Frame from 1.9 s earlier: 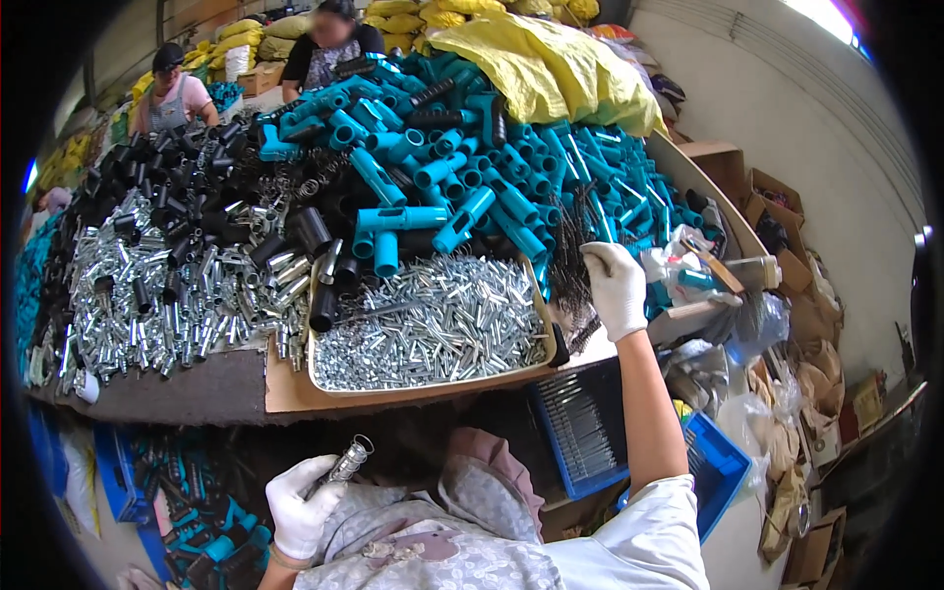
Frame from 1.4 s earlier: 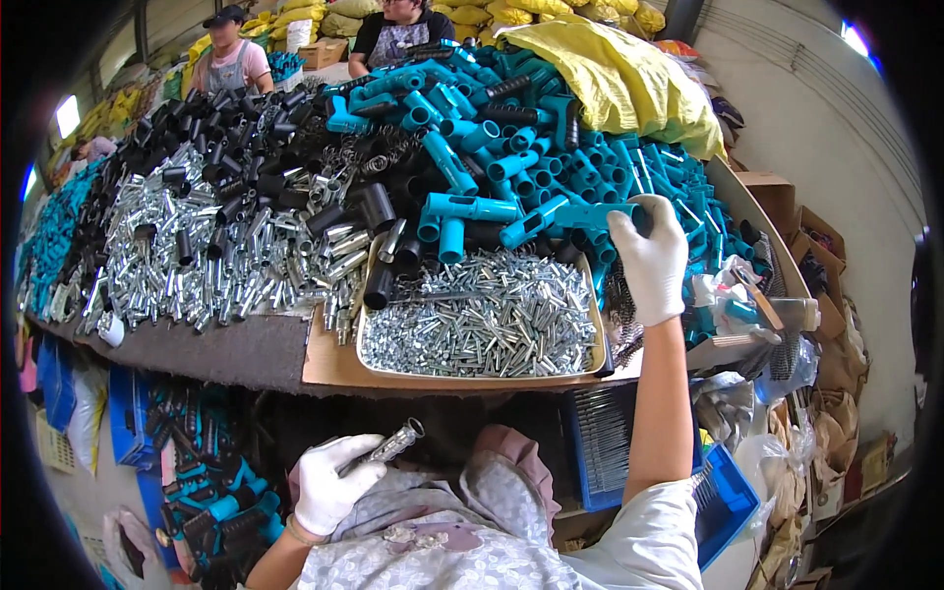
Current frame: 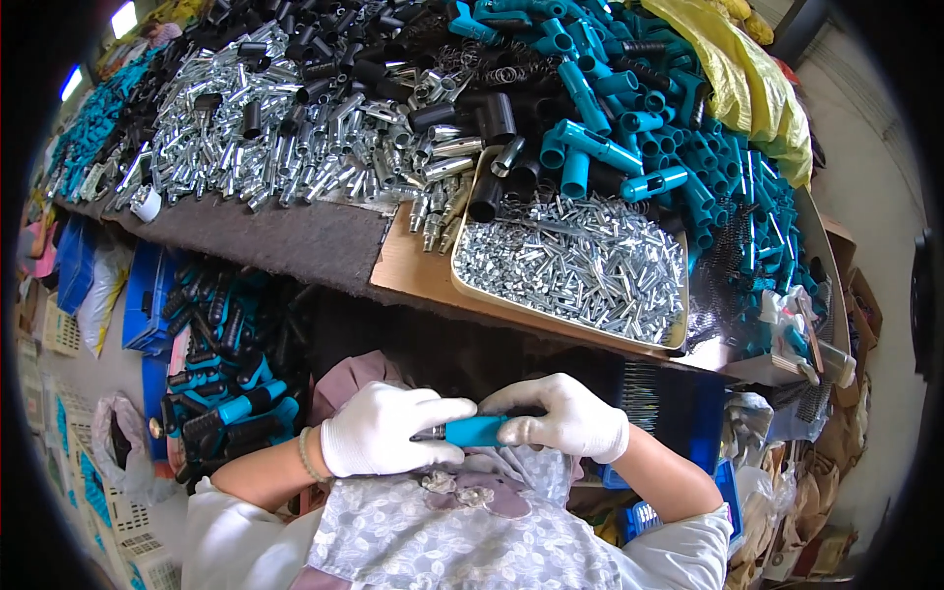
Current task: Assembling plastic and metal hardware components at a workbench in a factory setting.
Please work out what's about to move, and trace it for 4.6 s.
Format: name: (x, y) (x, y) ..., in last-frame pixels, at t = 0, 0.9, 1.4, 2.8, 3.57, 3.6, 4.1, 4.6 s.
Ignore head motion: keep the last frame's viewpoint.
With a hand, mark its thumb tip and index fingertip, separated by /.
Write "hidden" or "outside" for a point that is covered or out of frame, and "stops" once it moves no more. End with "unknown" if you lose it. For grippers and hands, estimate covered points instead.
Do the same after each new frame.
teal slotted plastic tube: (478, 431) (462, 440) (477, 392) (457, 405) (454, 378) (453, 377) (449, 381) (460, 393)
left hand: (459, 456)/(471, 408) (483, 466)/(488, 414) (467, 425)/(477, 373) (457, 431)/(465, 388) (436, 408)/(442, 360) (435, 407)/(440, 358) (434, 407)/(439, 360) (446, 416)/(452, 370)
right hand: (499, 438)/(486, 414) (475, 433)/(462, 390) (557, 259)/(560, 256) (474, 415)/(485, 382) (507, 272)/(515, 265) (508, 272)/(516, 266) (513, 271)/(518, 260) (489, 341)/(490, 328)

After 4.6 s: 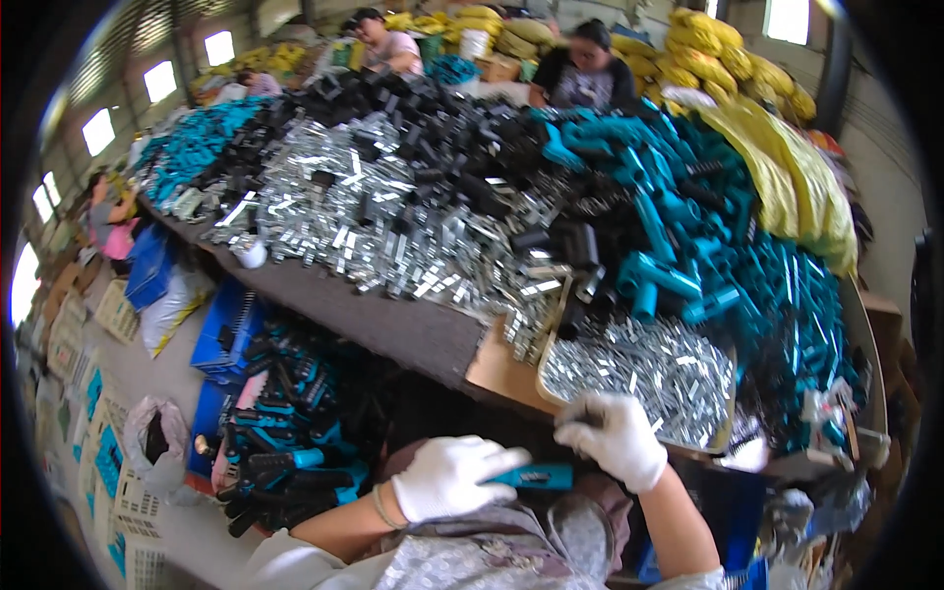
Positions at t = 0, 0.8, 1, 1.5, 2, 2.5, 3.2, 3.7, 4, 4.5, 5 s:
silver metal barrel with spring: hidden hidden hidden hidden hidden hidden (482, 484) (466, 487) (459, 483) (471, 491) (489, 496)
teal slotted plastic tube: (528, 476) (520, 481) (514, 477) (516, 479) (530, 451) (522, 447) (520, 419) (507, 418) (493, 412) (529, 439) (524, 462)
black grip sleeve: (572, 317) (572, 317) (572, 317) (572, 317) (572, 317) (572, 317) (572, 317) (572, 317) (575, 314) (592, 400) (552, 433)
left hand: (513, 495)/(525, 457) (514, 495)/(536, 427) (513, 493)/(532, 428) (525, 494)/(529, 437) (514, 476)/(526, 436) (511, 472)/(515, 432) (504, 446)/(514, 413) (484, 433)/(508, 412) (467, 422)/(491, 404) (515, 454)/(522, 433) (514, 445)/(542, 446)
right hand: (559, 436)/(561, 426) (519, 467)/(534, 458) (522, 478)/(533, 464) (539, 484)/(527, 454) (578, 385)/(582, 382) (579, 388)/(586, 388) (521, 434)/(532, 435) (509, 427)/(522, 409) (585, 314)/(589, 308) (624, 383)/(618, 373) (537, 455)/(555, 395)

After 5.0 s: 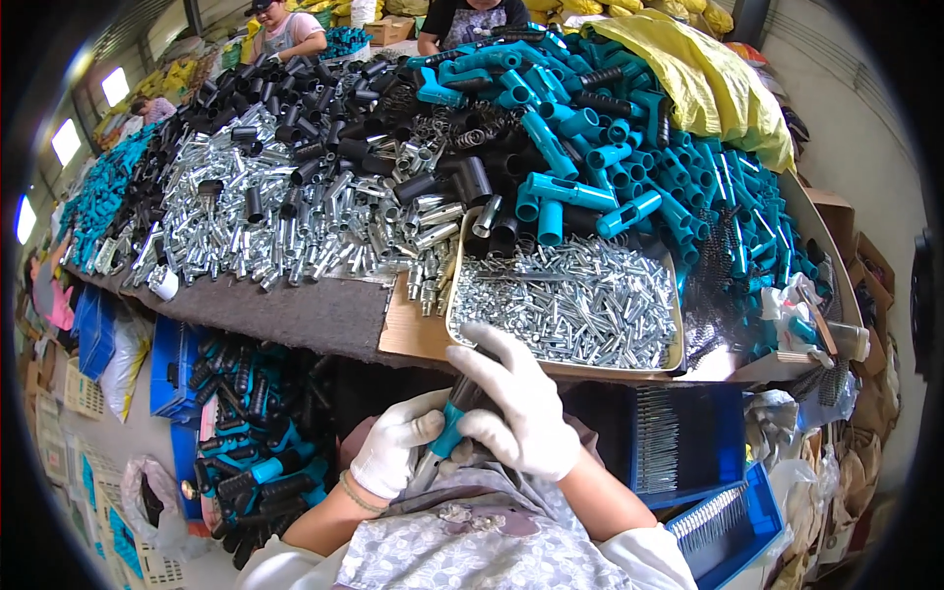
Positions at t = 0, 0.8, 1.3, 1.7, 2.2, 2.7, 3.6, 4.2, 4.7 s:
silver metal barrel with spring: (423, 472) (411, 493) (430, 492) (441, 493) (439, 494) (429, 494) (411, 487) hidden hidden
teal slotted plastic tube: (450, 428) (423, 441) (447, 438) (462, 440) (458, 439) (445, 438) (430, 428) (445, 436) (422, 412)
black grip sleeve: (468, 392) (432, 419) (458, 419) (474, 422) (471, 420) (456, 419) (435, 411) (461, 430) (427, 405)
thin dark coil spring: hidden hidden (698, 343) (702, 329) (719, 341) (661, 277) hidden hidden hidden
left hand: (433, 413)/(474, 404) (415, 438)/(441, 419) (446, 442)/(458, 419) (464, 443)/(472, 419) (460, 442)/(463, 433) (446, 442)/(452, 434) (426, 432)/(446, 417) (467, 460)/(455, 404) (450, 440)/(433, 388)
right hand: (458, 419)/(461, 350) (717, 278)/(714, 274) (704, 334)/(716, 335) (694, 326)/(714, 318) (729, 332)/(733, 323) (647, 277)/(652, 260) (551, 281)/(541, 266) (480, 384)/(478, 380) (441, 379)/(447, 371)

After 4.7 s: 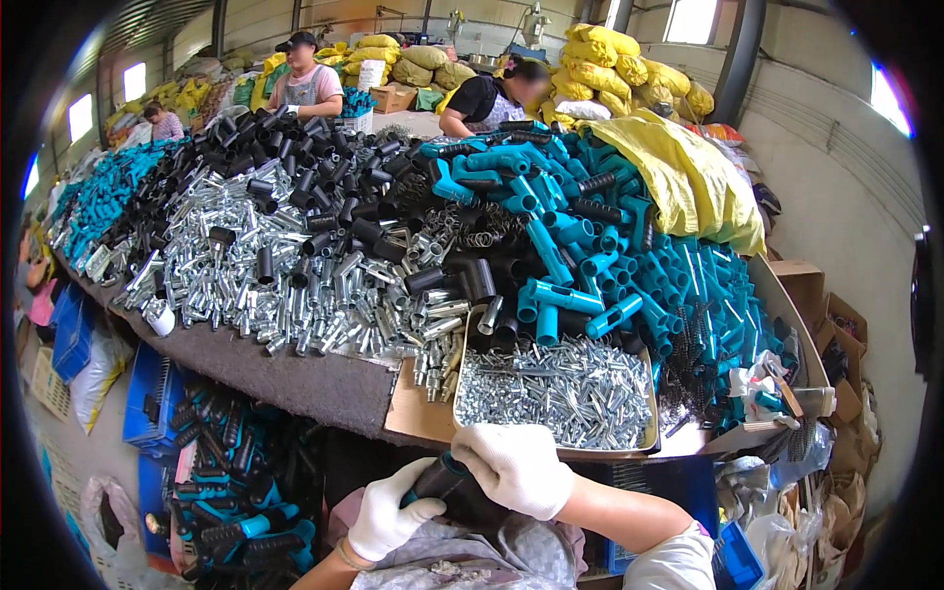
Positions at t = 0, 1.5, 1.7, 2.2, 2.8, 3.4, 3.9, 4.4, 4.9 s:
teal slotted plastic tube: (431, 482) (388, 455) (382, 454) (419, 483) (437, 500) (420, 529) (423, 504) (425, 477) hidden
black grip sleeve: (440, 476) (395, 447) (387, 447) (428, 475) (463, 490) (453, 532) (462, 504) (456, 472) hidden
thin dark coil spring: hidden (414, 414) (407, 409) (461, 442) hidden hidden hidden hidden hidden
teal pistol handle with black grip: (499, 161) (455, 166) (463, 136) (537, 364) (546, 441) (543, 481) (525, 523) (528, 469) hidden
left hand: (458, 507)/(440, 462) (400, 470)/(391, 438) (395, 468)/(387, 435) (443, 508)/(422, 458) (468, 516)/(460, 473) (433, 549)/(437, 518) (433, 522)/(453, 478) (425, 480)/(424, 463) (435, 526)/(439, 505)
right hand: (455, 455)/(460, 448) (459, 176)/(464, 168) (473, 152)/(487, 132) (548, 386)/(546, 348) (594, 441)/(547, 409) (519, 543)/(485, 532) (508, 516)/(479, 490) (596, 454)/(554, 430) (590, 443)/(556, 424)

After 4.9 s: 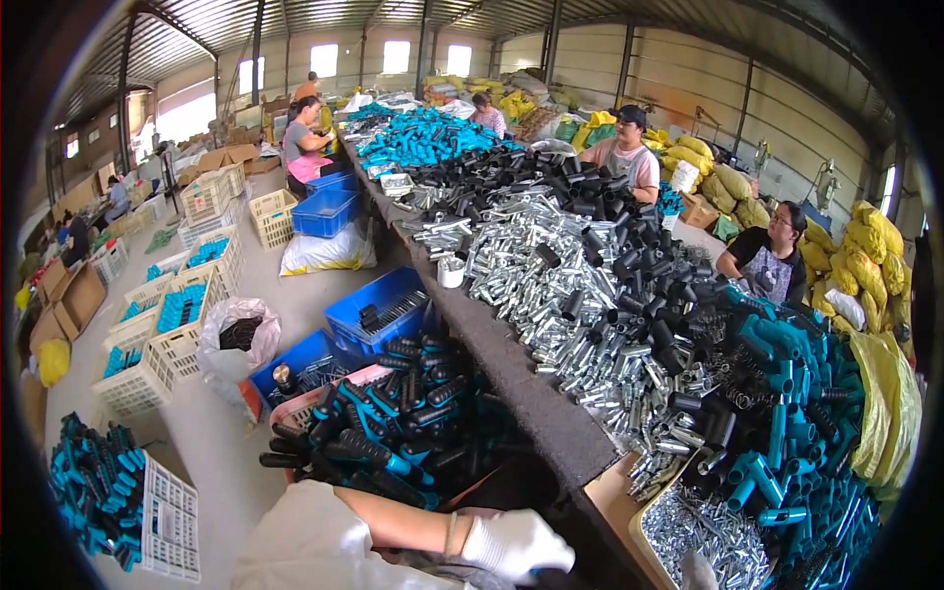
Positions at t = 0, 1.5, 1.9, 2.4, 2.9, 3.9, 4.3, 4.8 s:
silver metal barrel with spring: hidden (536, 479) (579, 522) (528, 495) (586, 507) (651, 518) (624, 514) (625, 515)
teal slotted plastic tube: hidden hidden (564, 560) (528, 534) (569, 543) (624, 544) (605, 545) (606, 546)
black grip sleeve: hidden (537, 569) outside (525, 570) (550, 575) (598, 567) (588, 569) (590, 568)
teal pistol handle with black grip: hidden outside outside outside outside (575, 585) stops
short black plastic tube: (572, 305) (572, 305) (572, 305) (556, 322) hidden hidden hidden hidden
bunch of silver metal tubes: hidden hidden (561, 348) (601, 372) (619, 413) stops
left hand: (540, 578)/(561, 567) (553, 547)/(567, 542) (552, 347)/(541, 322) (593, 388)/(584, 362) (541, 352)/(533, 327) (448, 444)/(456, 439) (430, 446)/(431, 441) (535, 251)/(529, 228)
right hand: outside/(696, 565) (561, 583)/(548, 569) (545, 574)/(550, 560) (513, 553)/(514, 542) (551, 553)/(549, 545) (619, 548)/(609, 539) (601, 547)/(591, 537) (602, 546)/(592, 538)

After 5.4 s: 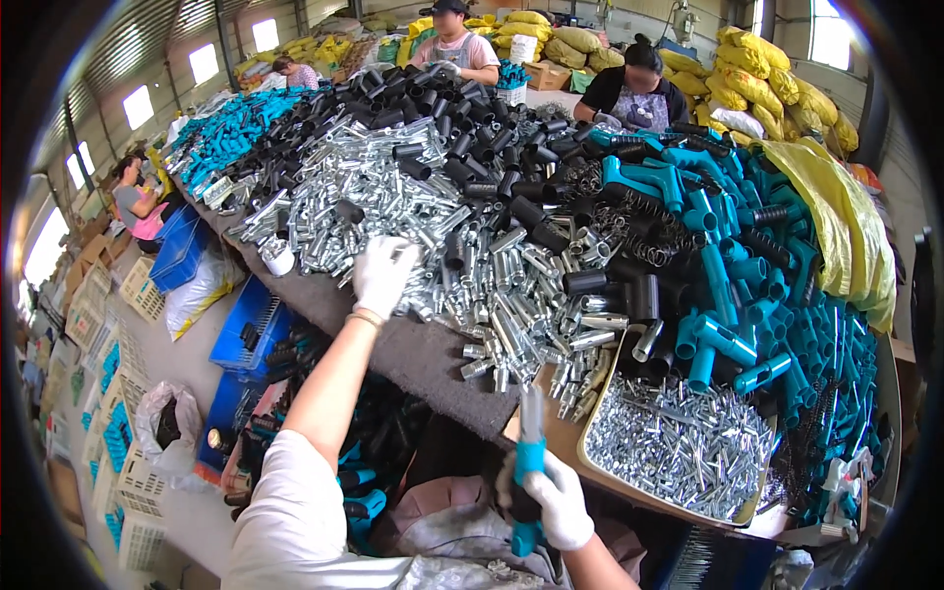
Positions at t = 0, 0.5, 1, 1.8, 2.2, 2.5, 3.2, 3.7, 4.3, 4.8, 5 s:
silver metal barrel with spring: (531, 413) (494, 346) (509, 340) (483, 346) (480, 327) (484, 323) (496, 329) (508, 360) (526, 425) (623, 478) (605, 486)
teal slotted plastic tube: (529, 460) (475, 390) (489, 383) (468, 389) (458, 369) (463, 362) (472, 367) (485, 400) (524, 470) (612, 515) (595, 523)
black grip sleeve: (527, 501) (454, 430) (469, 426) (452, 431) (437, 411) (440, 402) (444, 406) (460, 441) (520, 510) (600, 543) (582, 552)
teal pistol handle with black grip: (525, 540) (432, 473) (448, 466) (436, 472) (412, 455) (413, 445) (415, 446) (434, 481) (516, 545) (590, 565) (572, 574)
bunch of silver metal tubes: hidden hidden hidden (343, 226) (368, 259) (394, 289) (415, 337) (415, 337) (433, 372) (416, 386) (416, 376)
left hand: (416, 251)/(408, 248) (327, 281)/(307, 273) (354, 196)/(340, 172) (373, 238)/(356, 233) (401, 276)/(394, 264) (440, 306)/(434, 293) (388, 262)/(369, 252) (386, 305)/(377, 286) (439, 380)/(443, 359) (408, 350)/(410, 332) (424, 347)/(431, 332)
right hand: (528, 474)/(510, 466) (481, 398)/(454, 376) (494, 392)/(470, 367) (470, 398)/(451, 379) (465, 373)/(439, 367) (467, 363)/(439, 361) (477, 375)/(448, 368) (493, 409)/(462, 399) (531, 470)/(504, 451) (611, 524)/(600, 494) (596, 532)/(586, 495)

